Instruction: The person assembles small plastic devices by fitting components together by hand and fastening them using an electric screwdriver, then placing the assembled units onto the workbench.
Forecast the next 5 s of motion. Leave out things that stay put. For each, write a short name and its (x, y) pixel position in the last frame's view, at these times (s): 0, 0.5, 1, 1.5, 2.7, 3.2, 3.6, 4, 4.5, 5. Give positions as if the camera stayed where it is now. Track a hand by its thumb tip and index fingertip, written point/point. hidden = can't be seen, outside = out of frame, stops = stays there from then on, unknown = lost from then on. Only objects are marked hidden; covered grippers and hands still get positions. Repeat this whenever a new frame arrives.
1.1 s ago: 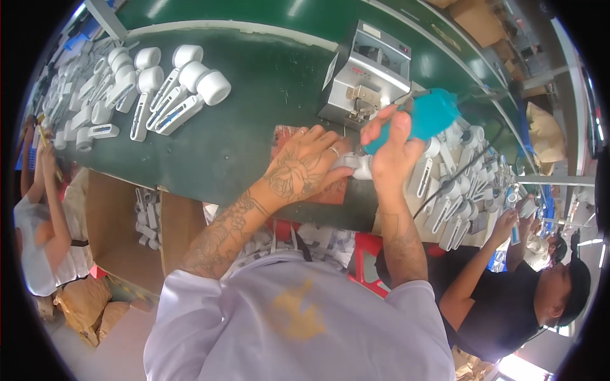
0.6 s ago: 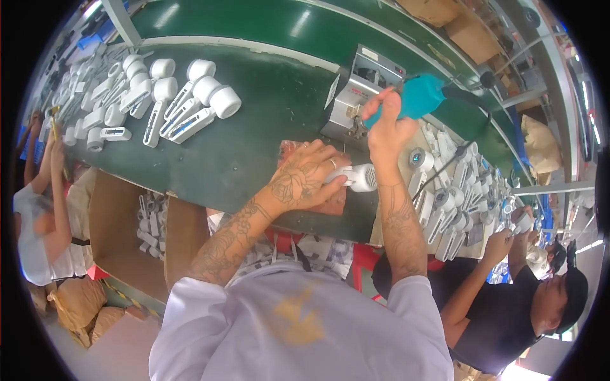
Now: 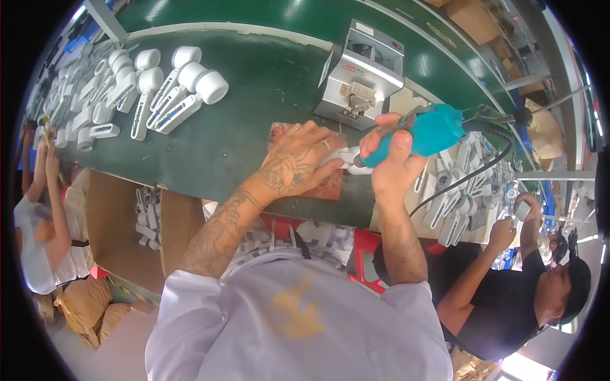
teal electric screwdriver: (419, 136) (408, 136) (444, 230) (434, 236) (425, 81) (423, 96) (412, 109) (406, 110) (407, 76) (423, 129)
white handheld fan: (345, 159) (339, 156) (229, 107) hidden hidden hidden hidden hidden hidden hidden
white handheld fan: (422, 162) (422, 162) (422, 162) (422, 162) (344, 158) (346, 155) stops
left hand: (338, 163)/(341, 145) (336, 161)/(339, 140) (224, 129)/(213, 117) (370, 113)/(357, 99) (333, 166)/(341, 143) (336, 165)/(344, 139) (338, 164)/(342, 141) (339, 163)/(341, 139) (335, 157)/(343, 140) (333, 156)/(344, 138)
right hand: (406, 131)/(381, 119) (393, 132)/(376, 131) (460, 239)/(427, 202) (430, 248)/(411, 214) (410, 71)/(393, 69) (407, 84)/(385, 82) (398, 103)/(379, 99) (390, 104)/(374, 107) (393, 67)/(380, 69) (409, 122)/(386, 112)

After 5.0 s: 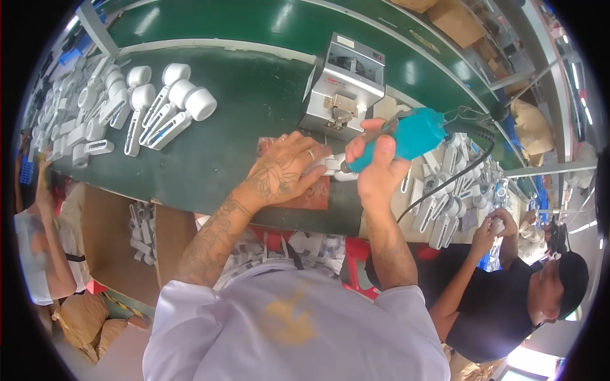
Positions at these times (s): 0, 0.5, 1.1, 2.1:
teal electric screwdriver: (402, 139) (406, 147) (399, 150) (379, 225)
white handheld fan: (332, 165) (332, 166) (328, 172) (101, 153)
left hand: (319, 170)/(328, 152) (318, 171)/(328, 152) (319, 180)/(328, 162) (108, 167)/(98, 167)
right hand: (388, 134)/(367, 125) (386, 143)/(372, 134) (391, 151)/(371, 145) (374, 238)/(349, 208)

